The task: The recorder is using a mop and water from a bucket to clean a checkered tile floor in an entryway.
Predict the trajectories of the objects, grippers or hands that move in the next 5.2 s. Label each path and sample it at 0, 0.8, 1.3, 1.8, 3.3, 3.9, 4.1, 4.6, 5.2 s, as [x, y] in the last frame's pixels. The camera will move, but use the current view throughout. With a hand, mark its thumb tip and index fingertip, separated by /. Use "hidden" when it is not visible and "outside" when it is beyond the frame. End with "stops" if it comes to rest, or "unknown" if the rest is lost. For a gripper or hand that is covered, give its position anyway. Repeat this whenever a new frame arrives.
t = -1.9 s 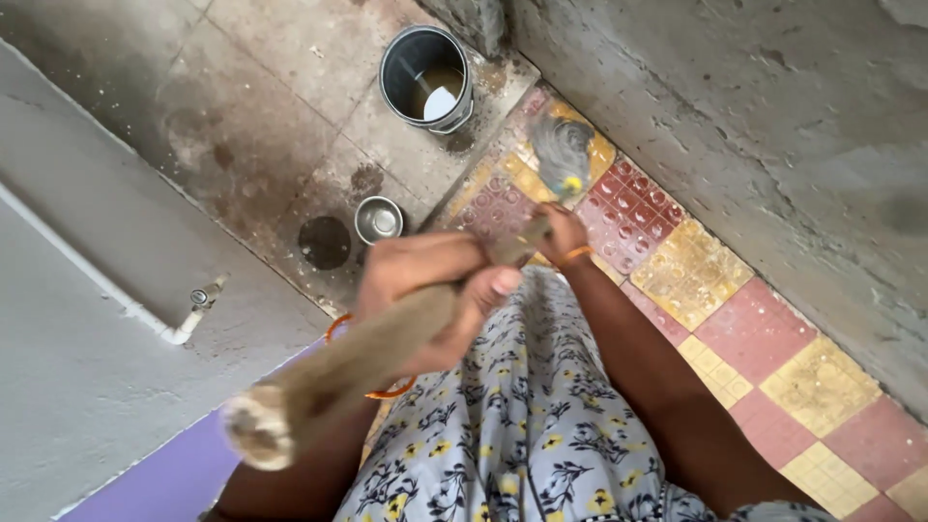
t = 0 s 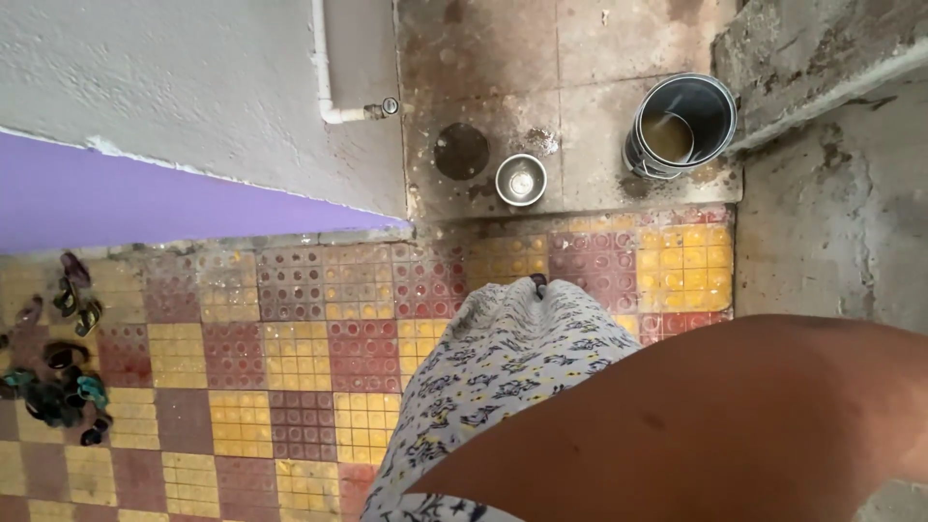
string mop with wooden handle: hidden [712, 376] [710, 319] [648, 260] [595, 313] [459, 382] [506, 402] [614, 417] [515, 452]
right hand: [626, 276]/[630, 288] [670, 387]/[713, 414] [680, 314]/[685, 317] [642, 234]/[650, 233] [594, 292]/[601, 283] [452, 342]/[454, 324] [502, 350]/[506, 333] [616, 366]/[626, 358] [504, 401]/[516, 380]

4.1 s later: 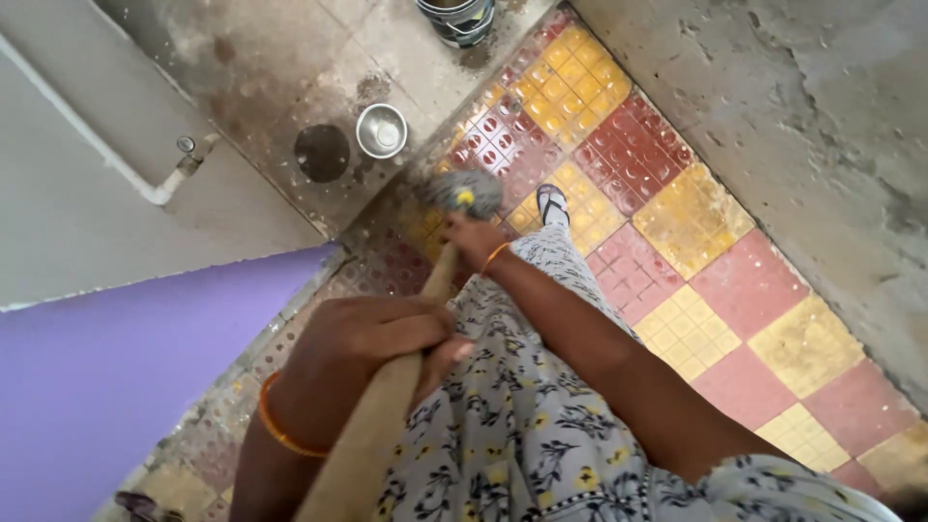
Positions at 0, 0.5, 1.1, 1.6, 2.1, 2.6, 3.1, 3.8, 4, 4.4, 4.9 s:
string mop with wooden handle: [441, 273] [548, 211] [479, 305] [774, 341] [917, 460] [895, 373] [831, 337] outside outside [883, 447] [738, 416]
left hand: [464, 345]/[440, 347] [561, 280]/[548, 282] [501, 403]/[493, 399] outside outside outside outside outside outside outside outside
right hand: [451, 257]/[442, 240] [555, 190]/[557, 176] [480, 292]/[476, 268] [698, 292]/[704, 281] [837, 408]/[849, 400] [800, 320]/[809, 316] [735, 289]/[738, 282] [903, 442]/[903, 442] [914, 461]/[911, 459] [784, 377]/[793, 376] [647, 353]/[645, 337]

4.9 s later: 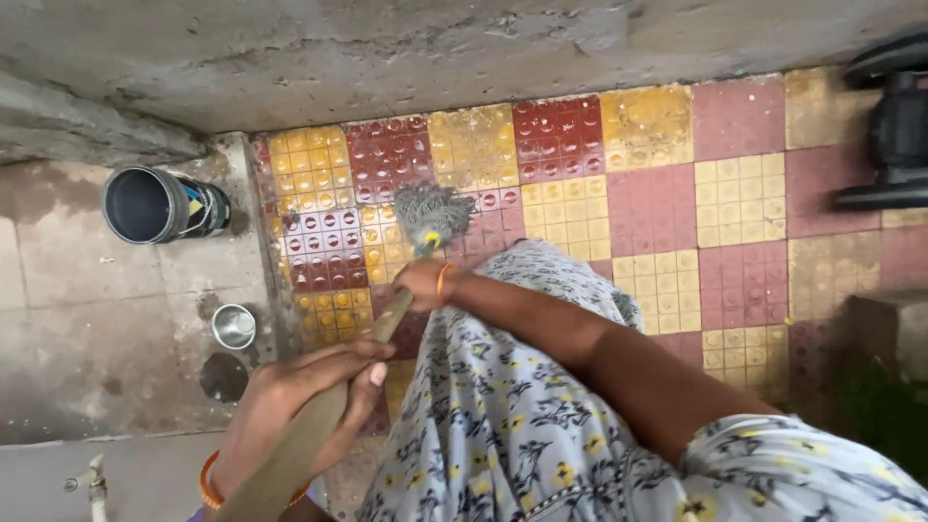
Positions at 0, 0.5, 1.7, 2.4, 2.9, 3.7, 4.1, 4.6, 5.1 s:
string mop with wooden handle: [392, 315] [570, 231] [525, 263] [826, 172] [796, 130] [897, 67] outside outside outside
left hand: [378, 371]/[378, 358] [559, 288]/[563, 284] [593, 268]/[577, 268] [907, 180]/[886, 174] outside outside outside outside outside
right hand: [403, 309]/[393, 300] [571, 218]/[578, 211] [513, 268]/[505, 259] [780, 177]/[790, 175] [696, 152]/[696, 148] [757, 116]/[755, 111] [867, 83]/[869, 80] outside outside

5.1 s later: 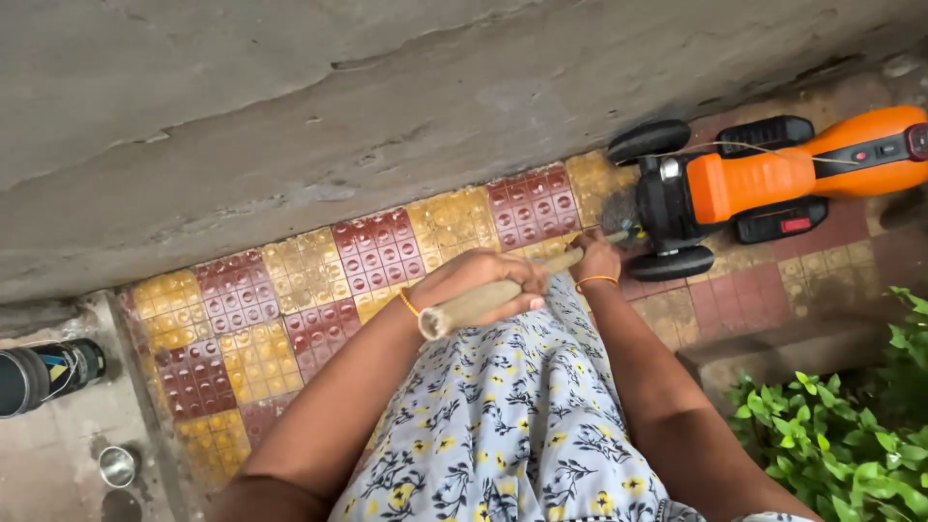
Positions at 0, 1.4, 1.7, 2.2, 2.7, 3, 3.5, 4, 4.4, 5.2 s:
string mop with wooden handle: [560, 262] [550, 331] [459, 397] [442, 488] [663, 458] [773, 430] outside outside outside outside
orange and black toy motorcycle: [795, 171] [795, 171] [795, 171] [795, 171] [795, 171] [795, 171] [795, 171] [795, 171] [802, 175] [774, 176]
left hand: [537, 307]/[532, 301] [538, 420]/[533, 412] outside outside outside outside outside [794, 282]/[788, 270] [714, 232]/[714, 219] [669, 223]/[680, 207]
right hand: [567, 248]/[571, 245] [561, 294]/[565, 288] [481, 358]/[481, 344] [453, 428]/[460, 419] [634, 406]/[637, 392] [740, 398]/[739, 381] [879, 393]/[886, 374] outside outside outside

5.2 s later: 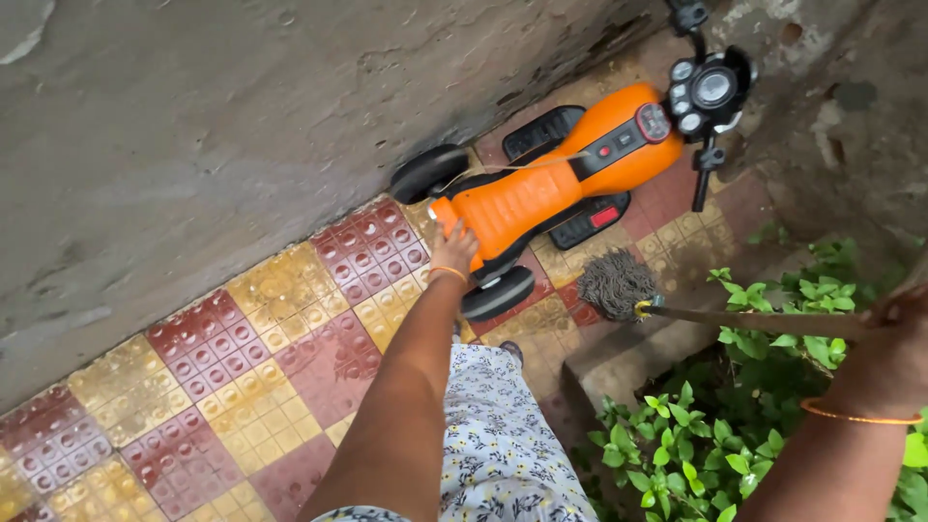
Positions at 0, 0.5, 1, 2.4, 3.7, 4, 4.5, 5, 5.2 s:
string mop with wooden handle: [790, 323] [775, 326] [753, 329] [671, 387] [596, 300] [612, 286] [643, 220] [529, 140] [517, 132]
orange and black toy motorcycle: [566, 177] [459, 231] [369, 284] [282, 296] stops
left hand: [468, 258]/[478, 236] [366, 350]/[365, 301] [497, 323]/[510, 302] [737, 446]/[708, 399] [622, 487]/[600, 466] [661, 457]/[631, 429] [886, 244]/[836, 245] outside/[870, 22] outside
right hand: [914, 303]/[894, 324] [882, 276]/[882, 297] [817, 280]/[827, 305] [639, 370]/[640, 334] [593, 278]/[614, 247] [638, 252]/[612, 245] [636, 195]/[629, 196] [491, 136]/[493, 143] [472, 151]/[451, 139]

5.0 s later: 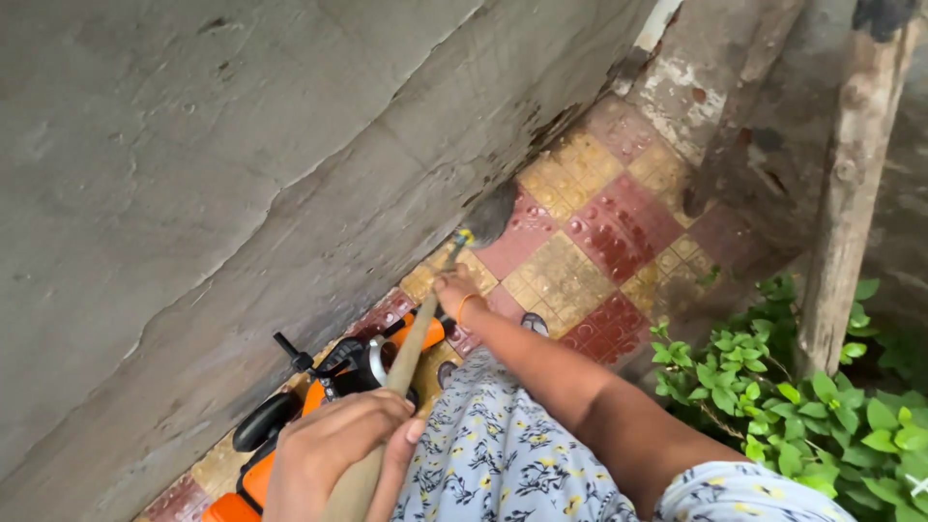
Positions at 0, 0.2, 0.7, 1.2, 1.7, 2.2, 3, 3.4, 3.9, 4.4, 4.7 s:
string mop with wooden handle: [418, 331] [396, 341] [410, 330] [524, 242] [578, 271] [549, 210] [468, 287] [572, 266] [620, 332] [682, 291] [678, 302]
left hand: [413, 419]/[399, 428] [366, 412]/[358, 429] [371, 399]/[370, 405] [502, 283]/[509, 282] [539, 300]/[529, 305] [520, 230]/[520, 231] [492, 340]/[471, 338] [563, 353]/[557, 348] [642, 373]/[628, 368] [703, 368]/[697, 357] [732, 373]/[720, 361]
right hand: [437, 276]/[445, 275] [417, 300]/[400, 296] [426, 324]/[419, 317] [540, 229]/[535, 215] [587, 255]/[601, 249] [570, 178]/[574, 171] [458, 274]/[460, 270] [565, 248]/[572, 245] [613, 314]/[619, 315] [676, 255]/[690, 256] [665, 265]/[672, 265]

